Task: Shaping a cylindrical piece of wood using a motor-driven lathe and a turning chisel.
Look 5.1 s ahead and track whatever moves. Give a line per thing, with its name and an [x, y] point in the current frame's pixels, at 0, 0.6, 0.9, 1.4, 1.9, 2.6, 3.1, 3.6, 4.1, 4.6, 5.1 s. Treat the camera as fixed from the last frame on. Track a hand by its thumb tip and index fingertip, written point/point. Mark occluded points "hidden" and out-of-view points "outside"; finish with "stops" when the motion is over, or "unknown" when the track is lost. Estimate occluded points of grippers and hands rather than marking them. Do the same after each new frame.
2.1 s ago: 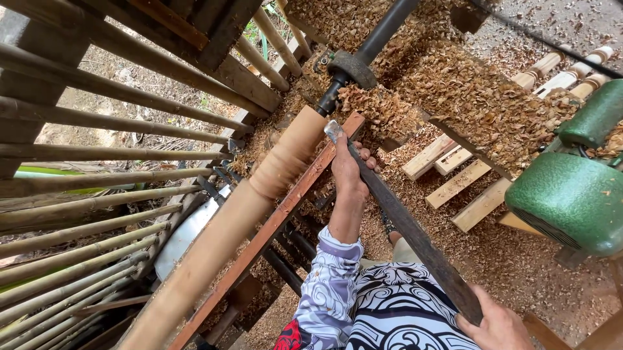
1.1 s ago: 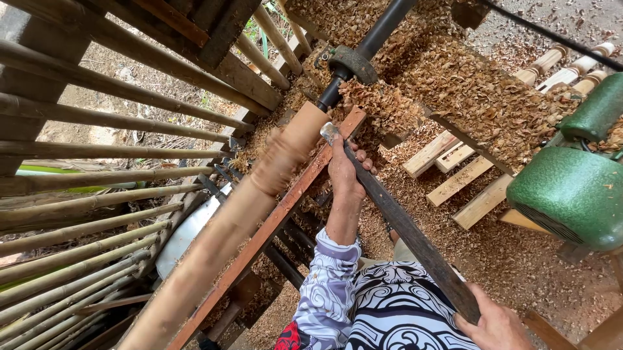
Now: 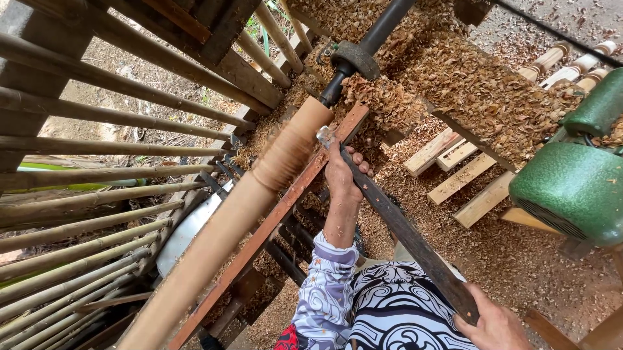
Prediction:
long dark-handled turning chisel: [397, 223] [392, 226] [390, 225] [389, 224] [387, 227] [389, 226] [389, 225] [386, 227] [384, 232] [384, 238] [394, 225]
left hand: [332, 139]/[348, 151] [319, 148]/[337, 158] [317, 148]/[335, 158] [315, 149]/[332, 159] [312, 153]/[331, 162] [318, 148]/[336, 158] [316, 148]/[333, 158] [311, 151]/[329, 163] [308, 158]/[326, 169] [306, 165]/[324, 175] [323, 145]/[339, 156]

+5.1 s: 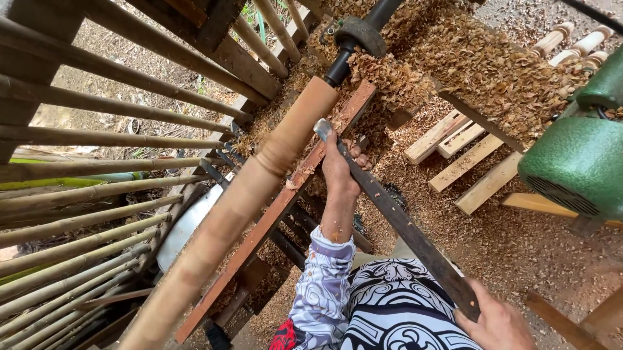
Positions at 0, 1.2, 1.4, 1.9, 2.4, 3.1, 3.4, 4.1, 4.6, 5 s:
long dark-handled turning chisel: [397, 217] [392, 221] [391, 221] [388, 223] [384, 227] [385, 232] stops
left hand: [331, 132]/[347, 144] [321, 140]/[338, 152] [320, 140]/[338, 153] [313, 147]/[331, 159] [306, 154]/[324, 164] [307, 155]/[325, 165] [307, 156]/[325, 166] [310, 156]/[328, 167] [316, 157]/[334, 163] [319, 152]/[342, 152]
right hand: [458, 310]/[467, 277] [459, 310]/[467, 276] [459, 311]/[465, 276] [462, 313]/[466, 275] [463, 315]/[467, 277] [461, 319]/[465, 280] [461, 320]/[465, 281] [458, 324]/[462, 284] [461, 327]/[465, 288] [456, 327]/[463, 291]

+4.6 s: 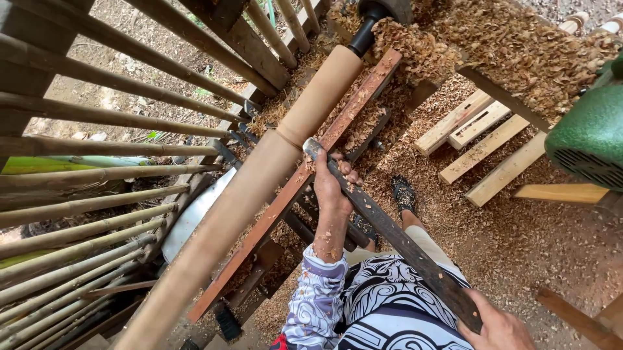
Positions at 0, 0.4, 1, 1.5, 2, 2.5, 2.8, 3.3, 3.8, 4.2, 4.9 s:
long dark-handled turning chisel: [391, 231] [391, 230] [390, 229] [401, 224] [395, 225] [391, 229] [391, 230] [392, 229] [413, 211] [409, 214] [402, 219]
left hand: [318, 153]/[337, 159] [322, 148]/[345, 148] [321, 144]/[345, 147] [336, 135]/[360, 138] [330, 137]/[355, 142] [323, 145]/[348, 146] [323, 146]/[348, 147] [325, 145]/[351, 147] [348, 122]/[372, 126] [343, 125]/[367, 129] [331, 134]/[355, 136]
right hand: [461, 324]/[466, 285] [457, 324]/[463, 289] [457, 324]/[462, 286] [457, 326]/[468, 289] [457, 323]/[467, 283] [459, 324]/[465, 286] [459, 327]/[466, 286] [459, 326]/[467, 289] [471, 310]/[483, 276] [474, 314]/[482, 277] [469, 315]/[475, 279]

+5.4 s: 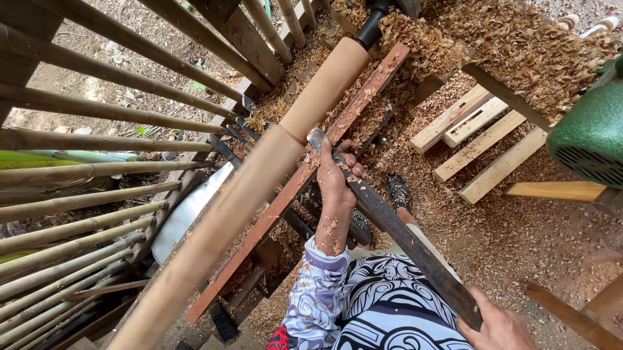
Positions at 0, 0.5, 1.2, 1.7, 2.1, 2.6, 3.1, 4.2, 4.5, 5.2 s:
long dark-handled turning chisel: [393, 226] [413, 216] [428, 201] [418, 208] [417, 209] [414, 211] [412, 214] [451, 178] [450, 177] [443, 181]
left hand: [325, 142]/[349, 144] [352, 125]/[375, 131] [360, 113]/[383, 117] [345, 123]/[369, 125] [341, 127]/[367, 129] [340, 129]/[364, 131] [339, 131]/[363, 132] [387, 82]/[410, 91] [384, 84]/[407, 92] [376, 93]/[400, 99]
right hand: [461, 321]/[467, 282] [471, 318]/[481, 283] [493, 302]/[501, 268] [489, 304]/[496, 266] [489, 306]/[494, 268] [489, 306]/[495, 268] [487, 308]/[489, 270] [504, 277]/[515, 247] stops

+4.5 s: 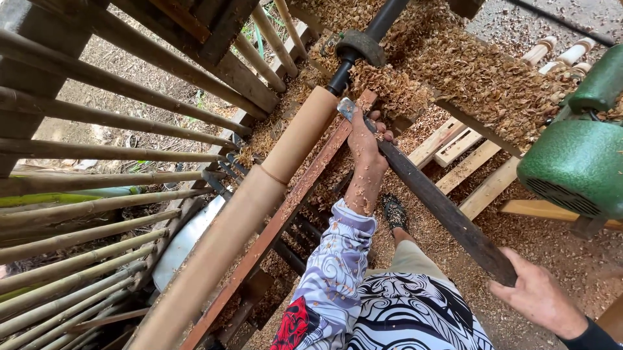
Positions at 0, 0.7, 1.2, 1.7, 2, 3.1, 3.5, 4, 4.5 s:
long dark-handled turning chisel: [426, 192] [421, 196] [418, 197] [417, 199] [415, 199] [410, 206] [411, 207] [408, 207] [406, 210]
left hand: [354, 109]/[377, 115] [347, 118]/[371, 121] [343, 120]/[367, 123] [340, 122]/[364, 125] [339, 123]/[363, 125] [331, 131]/[355, 133] [331, 132]/[356, 134] [328, 134]/[352, 135] [323, 140]/[344, 137]
right hand: [491, 284]/[496, 250] [493, 287]/[496, 252] [491, 286]/[496, 256] [488, 286]/[492, 252] [487, 286]/[490, 252] [486, 289]/[489, 260] [485, 290]/[487, 259] [484, 291]/[488, 255] [484, 290]/[485, 254]

